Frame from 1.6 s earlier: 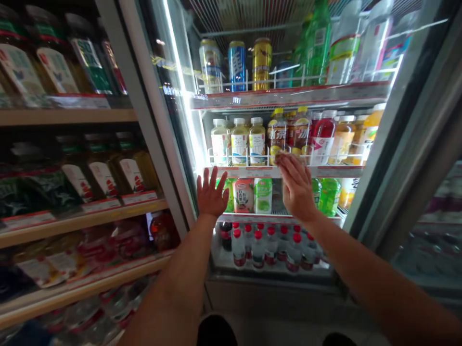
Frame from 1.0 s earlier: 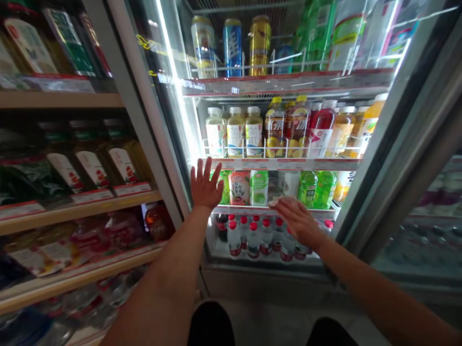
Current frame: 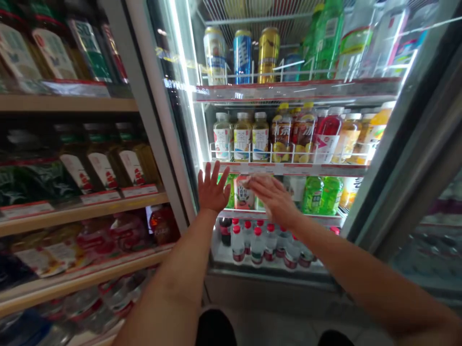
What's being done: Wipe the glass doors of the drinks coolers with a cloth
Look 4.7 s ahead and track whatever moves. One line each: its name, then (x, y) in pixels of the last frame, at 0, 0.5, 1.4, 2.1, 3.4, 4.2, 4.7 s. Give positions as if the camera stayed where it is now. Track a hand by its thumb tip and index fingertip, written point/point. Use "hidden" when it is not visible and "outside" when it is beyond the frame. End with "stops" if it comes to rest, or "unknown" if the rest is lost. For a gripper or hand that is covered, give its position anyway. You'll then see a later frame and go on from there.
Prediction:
small beige cleaning cloth: (260, 182) (269, 146) (322, 155) (331, 181) (258, 160) (333, 188) (282, 178)
left hand: (229, 183)/(229, 167) (229, 183)/(228, 168) (227, 182)/(227, 167) (227, 181)/(227, 166) (230, 182)/(227, 165) (237, 152)/(234, 126) (235, 152)/(231, 132)
right hand: (262, 196)/(247, 187) (268, 168)/(254, 153) (316, 183)/(308, 166) (329, 200)/(324, 183) (263, 175)/(248, 164) (330, 205)/(328, 191) (285, 192)/(271, 179)

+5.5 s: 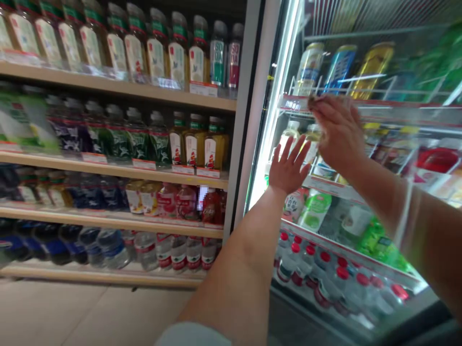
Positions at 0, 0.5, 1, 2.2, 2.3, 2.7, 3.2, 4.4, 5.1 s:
small beige cleaning cloth: (329, 102) hidden hidden (376, 170) (368, 164) (341, 144) hidden outside (378, 180)

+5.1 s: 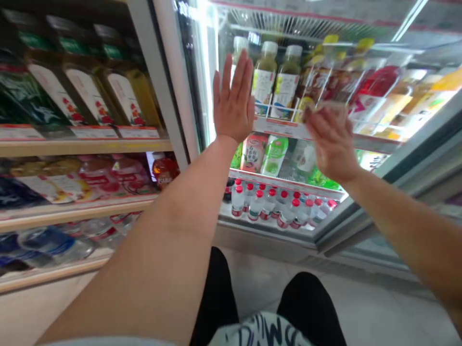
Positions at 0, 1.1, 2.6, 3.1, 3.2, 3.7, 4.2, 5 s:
small beige cleaning cloth: (325, 111) hidden (345, 160) (319, 150) (328, 134) (306, 25) (322, 16) (434, 104)
left hand: (252, 100)/(251, 64) (250, 101)/(251, 70) (249, 96)/(249, 61) (248, 96)/(248, 62) (248, 96)/(248, 62) (246, 96)/(246, 60) (242, 97)/(238, 57) (249, 100)/(241, 62)

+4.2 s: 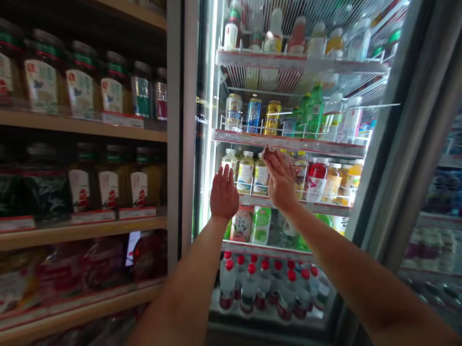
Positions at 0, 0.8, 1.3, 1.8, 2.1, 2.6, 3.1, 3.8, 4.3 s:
small beige cleaning cloth: (274, 154) (351, 190) (316, 184) (285, 178) (282, 162) (256, 154) (275, 185) (341, 187) (364, 205)
right hand: (270, 180)/(259, 163) (340, 210)/(338, 193) unknown

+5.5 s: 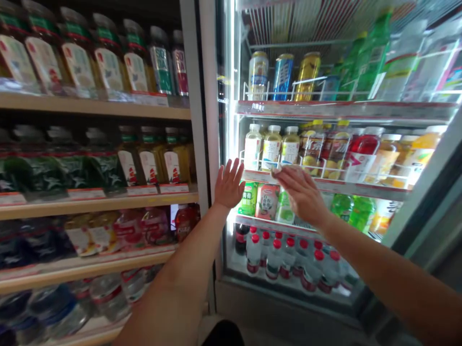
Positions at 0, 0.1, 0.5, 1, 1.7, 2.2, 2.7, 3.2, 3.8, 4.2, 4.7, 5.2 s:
small beige cleaning cloth: (287, 171) (297, 157) (275, 160) (310, 177) (417, 175) (433, 186) (391, 188) (330, 183) (297, 192) (284, 178) (251, 194) (288, 212)
right hand: (290, 191)/(275, 177) (289, 181)/(280, 163) (274, 184)/(262, 169) (304, 199)/(294, 185) (397, 202)/(409, 181) (408, 208)/(426, 188) (374, 211)/(381, 193) (324, 208)/(321, 191) (297, 213)/(286, 198) (283, 203)/(274, 187) (253, 213)/(242, 203) (292, 226)/(278, 215)

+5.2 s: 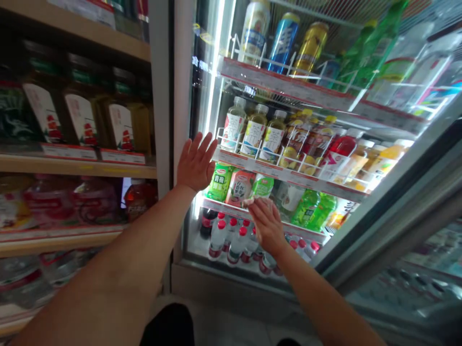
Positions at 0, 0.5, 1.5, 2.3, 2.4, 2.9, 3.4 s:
small beige cleaning cloth: (258, 203) (284, 219) (303, 211) (256, 177) (239, 190) (234, 189) (249, 197)
right hand: (260, 217)/(247, 205) (289, 231)/(276, 220) (295, 223)/(294, 210) (253, 196)/(243, 179) (245, 206)/(227, 195) (240, 205)/(223, 195) (253, 212)/(235, 202)

